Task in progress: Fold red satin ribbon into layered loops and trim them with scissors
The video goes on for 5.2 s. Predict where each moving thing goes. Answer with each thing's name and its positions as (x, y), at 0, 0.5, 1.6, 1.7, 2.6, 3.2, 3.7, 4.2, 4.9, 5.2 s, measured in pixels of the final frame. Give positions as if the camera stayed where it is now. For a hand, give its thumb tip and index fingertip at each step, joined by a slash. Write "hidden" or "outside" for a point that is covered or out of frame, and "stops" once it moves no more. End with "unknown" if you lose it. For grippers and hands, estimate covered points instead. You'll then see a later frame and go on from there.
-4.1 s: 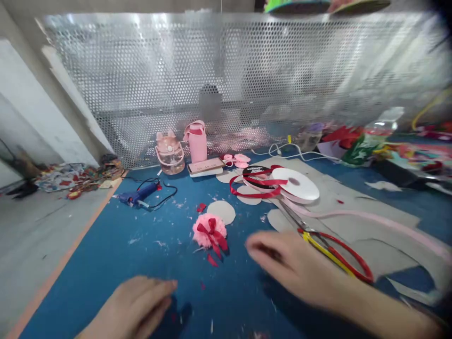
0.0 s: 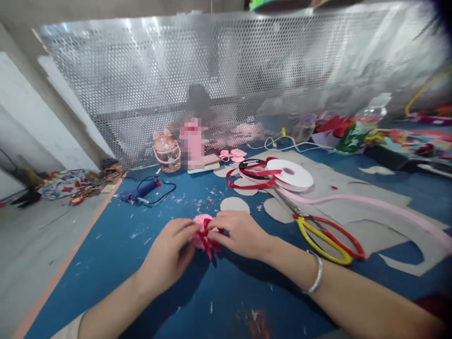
pink fluffy ornament with red bow: (205, 233) (207, 234) (202, 216) (202, 218) (200, 220) (199, 223) (196, 218) (213, 200) (249, 144) (236, 150)
left hand: (191, 237)/(200, 227) (183, 236)/(196, 232) (195, 234)/(190, 236) (195, 236)/(191, 239) (180, 222)/(187, 217) (194, 234)/(189, 216) (194, 233)/(192, 219) (165, 211)/(169, 206) (183, 224)/(185, 219) unknown
right hand: (210, 232)/(210, 232) (212, 243)/(212, 227) (216, 214)/(221, 198) (215, 215)/(220, 199) (209, 217)/(214, 216) (208, 219)/(208, 211) (209, 209)/(208, 207) (221, 197)/(220, 196) (251, 142)/(252, 144) (257, 143)/(258, 144)

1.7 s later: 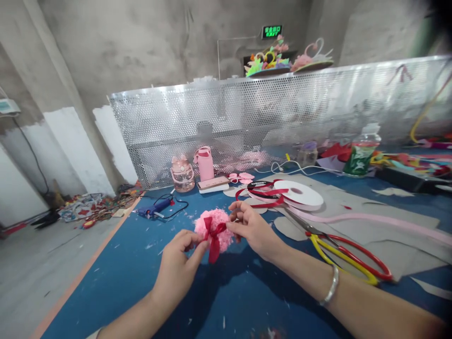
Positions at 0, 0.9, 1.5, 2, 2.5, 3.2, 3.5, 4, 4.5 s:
pink fluffy ornament with red bow: (213, 232) (212, 234) (210, 237) (208, 232) (224, 218) (256, 168) (244, 174) stops
white spool of pink ribbon: (297, 194) (297, 194) (297, 194) (297, 194) (297, 194) (297, 194) (297, 194) (299, 193) (292, 186)
left hand: (208, 242)/(204, 247) (195, 227)/(200, 227) (208, 238)/(202, 226) (208, 236)/(205, 229) (182, 219)/(183, 219) (196, 234)/(197, 234) unknown
right hand: (226, 223)/(230, 210) (221, 223)/(226, 226) (220, 226)/(219, 221) (220, 217)/(219, 219) (231, 213)/(230, 213) (257, 165)/(258, 167) (264, 167)/(265, 168) (268, 171)/(269, 171) (293, 202)/(287, 192)

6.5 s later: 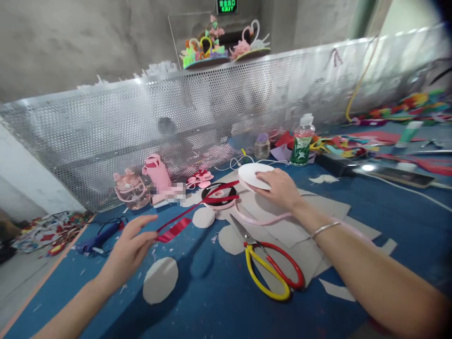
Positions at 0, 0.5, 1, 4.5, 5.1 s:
grey cardboard circle: (160, 280) (160, 280) (132, 286) (107, 299) (107, 299)
white spool of pink ribbon: (257, 176) (264, 190) stops
black spool of red satin ribbon: (219, 194) (213, 195) (209, 197) (203, 208) (203, 208)
scissors with red and yellow handles: (261, 257) (261, 257) (261, 257) (190, 291) (195, 290)
left hand: (152, 238)/(160, 239) (172, 313)/(194, 285) (137, 283)/(147, 270) (135, 290)/(138, 281) (139, 299)/(142, 289)
right hand: (252, 187)/(256, 183) (229, 193)/(228, 192) (188, 221)/(188, 222) (146, 328)/(176, 315) (152, 323)/(182, 310)

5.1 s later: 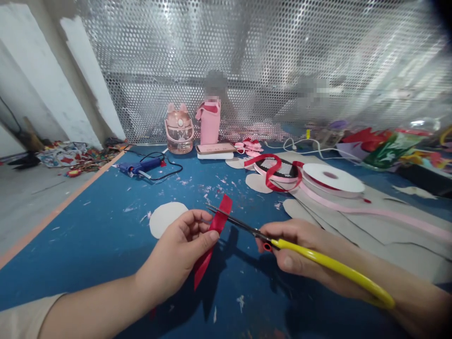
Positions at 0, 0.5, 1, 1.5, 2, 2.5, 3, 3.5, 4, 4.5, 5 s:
scissors with red and yellow handles: (290, 247) (289, 240) (296, 244) (292, 259) (285, 235) (242, 206) (249, 204) (257, 204) (283, 210) (278, 247) (280, 247)
short red satin ribbon strip: (215, 231) (214, 221) (207, 217) (209, 226) (206, 222) (211, 228) (218, 228) (219, 245) (202, 215) (209, 222) (205, 234)
left hand: (226, 232)/(212, 224) (217, 223)/(213, 232) (215, 214)/(200, 197) (226, 229)/(222, 245) (217, 223)/(211, 206) (217, 230)/(224, 236) (221, 226)/(218, 229) (230, 235)/(225, 230) (209, 212)/(206, 219) (214, 220)/(213, 229) (213, 222)/(211, 231)
right hand: (271, 263)/(271, 261) (268, 257)/(275, 255) (276, 238)/(280, 259) (314, 256)/(264, 270) (266, 218)/(262, 243) (216, 223)/(227, 208) (222, 216)/(229, 199) (226, 221)/(234, 202) (266, 221)/(250, 202) (254, 276)/(251, 244) (253, 275)/(267, 254)

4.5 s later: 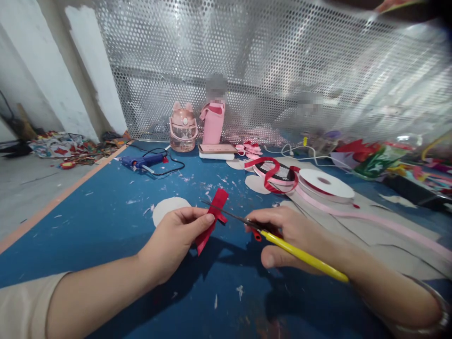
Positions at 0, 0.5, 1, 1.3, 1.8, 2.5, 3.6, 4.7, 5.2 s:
scissors with red and yellow handles: (277, 241) (279, 241) (285, 233) (285, 232) (284, 231) (261, 217) (289, 238) (288, 236) (282, 233)
short red satin ribbon strip: (213, 216) (208, 228) (211, 212) (210, 210) (214, 216) (230, 236) (217, 209) (213, 214) (215, 221)
left hand: (218, 214)/(215, 223) (217, 216)/(213, 225) (210, 208)/(204, 191) (214, 210)/(211, 224) (215, 215)/(215, 226) (230, 240)/(231, 237) (216, 212)/(212, 228) (219, 214)/(213, 209) (219, 221)/(212, 239)
right hand: (255, 265)/(251, 239) (254, 264)/(265, 248) (265, 239)/(268, 250) (284, 230)/(261, 245) (272, 213)/(261, 244) (235, 228)/(237, 214) (284, 264)/(265, 248) (266, 235)/(267, 249) (273, 223)/(260, 245)

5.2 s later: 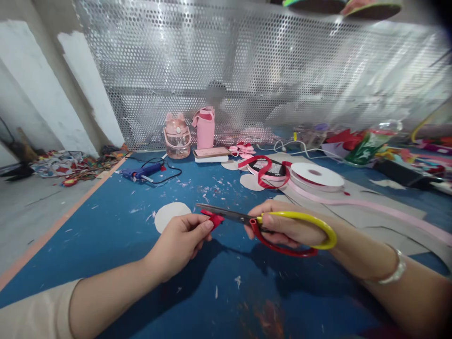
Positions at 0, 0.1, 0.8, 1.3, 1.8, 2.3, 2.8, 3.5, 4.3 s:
black spool of red satin ribbon: (268, 169) (268, 169) (268, 169) (269, 165) (302, 163) (281, 165) (273, 164) (273, 161) (257, 156)
scissors with red and yellow handles: (269, 224) (273, 208) (357, 156) (320, 161) (280, 189) (282, 204) (287, 218) (283, 231) (269, 215)
short red satin ribbon strip: (213, 220) (212, 218) (216, 231) (216, 231) (216, 231) (216, 231) (216, 231) hidden hidden
left hand: (215, 220)/(211, 237) (212, 218)/(211, 233) (235, 177)/(229, 178) (247, 161)/(242, 162) (204, 212)/(194, 221) (213, 204)/(211, 199) (218, 214)/(213, 195) (224, 229)/(223, 205) (226, 222)/(229, 203)
right hand: (258, 215)/(254, 237) (265, 197)/(255, 217) (350, 134)/(332, 140) (310, 151)/(309, 158) (266, 180)/(267, 188) (264, 213)/(257, 210) (287, 233)/(269, 230) (280, 250)/(261, 242) (266, 216)/(253, 239)

